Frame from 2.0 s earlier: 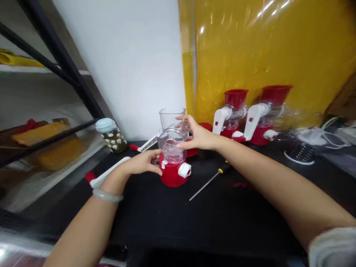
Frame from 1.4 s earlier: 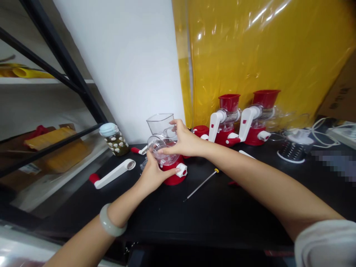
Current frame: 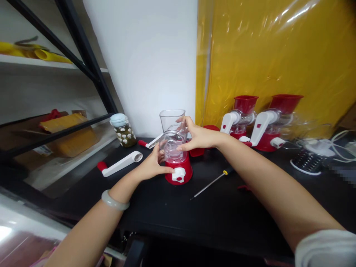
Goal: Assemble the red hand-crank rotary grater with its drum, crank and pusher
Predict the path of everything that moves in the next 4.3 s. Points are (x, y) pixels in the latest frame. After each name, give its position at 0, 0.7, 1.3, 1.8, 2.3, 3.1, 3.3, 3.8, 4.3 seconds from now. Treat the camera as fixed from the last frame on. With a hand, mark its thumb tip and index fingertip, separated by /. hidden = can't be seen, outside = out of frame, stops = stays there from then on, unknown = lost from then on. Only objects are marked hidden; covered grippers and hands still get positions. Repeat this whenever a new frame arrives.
clear plastic grater housing: (173, 136) (175, 136) (177, 136) (176, 136) (175, 136) (177, 138) (177, 138) (177, 138) (181, 137)
left hand: (175, 170)/(169, 139) (175, 170)/(169, 139) (176, 161)/(173, 147) (179, 164)/(173, 147) (179, 164)/(173, 147) (174, 163)/(177, 146) (174, 163)/(177, 146) (174, 164)/(175, 148) (172, 161)/(169, 140)
right hand: (177, 152)/(176, 124) (171, 151)/(180, 123) (174, 156)/(183, 128) (172, 148)/(180, 126) (172, 147)/(180, 128) (184, 153)/(189, 134) (183, 153)/(189, 135) (180, 154)/(185, 138) (183, 154)/(186, 136)

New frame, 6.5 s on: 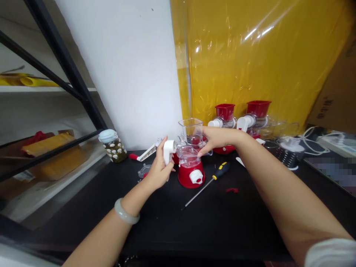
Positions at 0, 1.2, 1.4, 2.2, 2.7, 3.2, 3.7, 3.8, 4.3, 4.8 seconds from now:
white crank with red grip: (167, 156) (164, 163) (163, 164) (157, 169) (154, 161) (152, 172) (157, 175) stops
black and yellow screwdriver: (214, 177) (214, 177) (214, 177) (214, 177) (213, 174) (231, 159) (223, 171) stops
left hand: (174, 160)/(165, 137) (167, 163)/(162, 141) (167, 164)/(163, 145) (173, 170)/(168, 156) (167, 164)/(164, 144) (159, 154)/(162, 151) (158, 164)/(162, 156) (159, 164)/(163, 156) (160, 165)/(163, 157) (162, 164)/(166, 158)
right hand: (198, 157)/(191, 141) (200, 157)/(192, 140) (203, 152)/(197, 131) (225, 173)/(222, 174) (224, 171)/(219, 173) (235, 166)/(229, 158) (229, 174)/(225, 167) (229, 174)/(226, 168) (229, 174)/(226, 168) (234, 171)/(224, 170)

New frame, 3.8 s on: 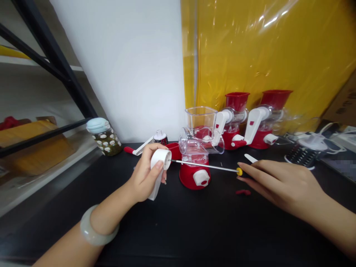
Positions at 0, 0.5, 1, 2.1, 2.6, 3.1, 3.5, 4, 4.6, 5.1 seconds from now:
white crank with red grip: (157, 176) (158, 176) (159, 178) (159, 170) (152, 173) (148, 174) (152, 170) (149, 173) (151, 175) (149, 171)
black and yellow screwdriver: (239, 171) (239, 172) (239, 174) (235, 183) (230, 170) (227, 175) (228, 175) (225, 165) (229, 174) (224, 170)
left hand: (159, 162)/(163, 151) (161, 162)/(164, 152) (163, 162)/(167, 154) (166, 174)/(170, 159) (157, 159)/(162, 151) (155, 157)/(160, 151) (158, 162)/(163, 153) (155, 153)/(160, 149) (158, 159)/(163, 154) (157, 158)/(161, 151)
right hand: (246, 176)/(242, 167) (247, 176)/(243, 168) (253, 173)/(241, 171) (236, 184)/(238, 191) (248, 181)/(250, 171) (248, 183)/(237, 174) (238, 165)/(234, 175) (250, 176)/(247, 168) (251, 178)/(243, 174) (241, 164)/(239, 168)

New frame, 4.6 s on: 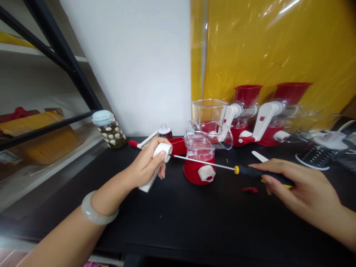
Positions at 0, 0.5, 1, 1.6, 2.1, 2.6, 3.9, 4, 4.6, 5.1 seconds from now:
white crank with red grip: (155, 168) (153, 164) (153, 170) (152, 174) (151, 176) (153, 175) (152, 166) (154, 166) (150, 175) (153, 173)
black and yellow screwdriver: (236, 170) (231, 166) (234, 164) (238, 170) (239, 176) (239, 177) (233, 171) (235, 171) (239, 173) (237, 174)
left hand: (163, 152)/(168, 148) (161, 151)/(166, 145) (162, 144)/(167, 145) (164, 144)/(168, 148) (166, 146)/(170, 152) (168, 151)/(171, 153) (163, 156)/(167, 149) (165, 154)/(170, 149) (163, 147)/(169, 150) (167, 153)/(171, 153)
right hand: (261, 175)/(252, 171) (250, 160)/(246, 164) (261, 175)/(257, 172) (277, 186)/(255, 183) (287, 195)/(254, 186) (279, 187)/(253, 184) (247, 169)/(238, 175) (247, 172)/(239, 174) (267, 184)/(251, 176) (250, 181)/(243, 174)

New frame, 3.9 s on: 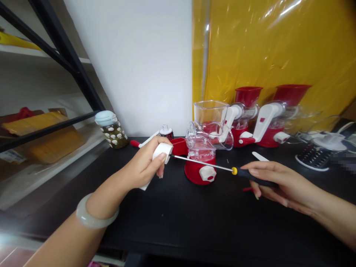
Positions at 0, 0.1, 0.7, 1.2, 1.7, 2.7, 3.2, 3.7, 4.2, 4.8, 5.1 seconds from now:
white crank with red grip: (155, 165) (157, 166) (153, 174) (156, 172) (155, 166) (154, 175) (154, 175) (154, 176) (155, 176) (156, 171) (159, 162)
black and yellow screwdriver: (234, 171) (236, 171) (240, 173) (239, 174) (234, 173) (243, 172) (244, 173) (243, 175) (244, 177) (239, 173) (237, 171)
left hand: (166, 156)/(170, 149) (168, 154)/(172, 149) (166, 147)/(172, 149) (170, 153)/(173, 153) (166, 151)/(170, 147) (167, 146)/(173, 151) (167, 147)/(173, 152) (168, 148)/(173, 153) (170, 151)/(175, 153) (168, 152)/(172, 151) (167, 158)/(171, 150)
right hand: (248, 169)/(239, 175) (248, 172)/(240, 175) (267, 184)/(251, 176) (251, 181)/(243, 174) (244, 175)/(240, 178) (266, 183)/(258, 177) (268, 183)/(258, 178) (271, 186)/(259, 182) (275, 186)/(260, 185) (253, 181)/(249, 174) (248, 168)/(242, 175)

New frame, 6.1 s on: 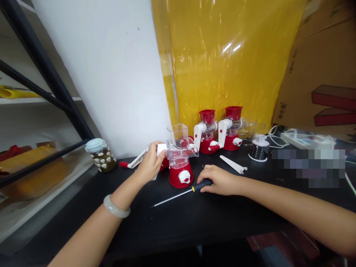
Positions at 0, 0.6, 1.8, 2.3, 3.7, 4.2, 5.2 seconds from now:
white crank with red grip: (159, 160) (161, 160) (155, 160) (150, 161) (149, 162) (140, 162) (142, 163)
perforated metal grating drum: (259, 150) (259, 150) (259, 150) (258, 146) (180, 153) (177, 153) (175, 153)
left hand: (164, 151)/(163, 145) (170, 156)/(161, 144) (169, 154)/(161, 137) (163, 156)/(156, 138) (163, 161)/(156, 142) (157, 161)/(148, 141) (160, 163)/(153, 144)
right hand: (202, 192)/(199, 186) (199, 160)/(199, 159) (240, 137)/(258, 121) (247, 149)/(262, 141) (189, 149)/(187, 140) (189, 147)/(185, 141) (187, 148)/(185, 142)

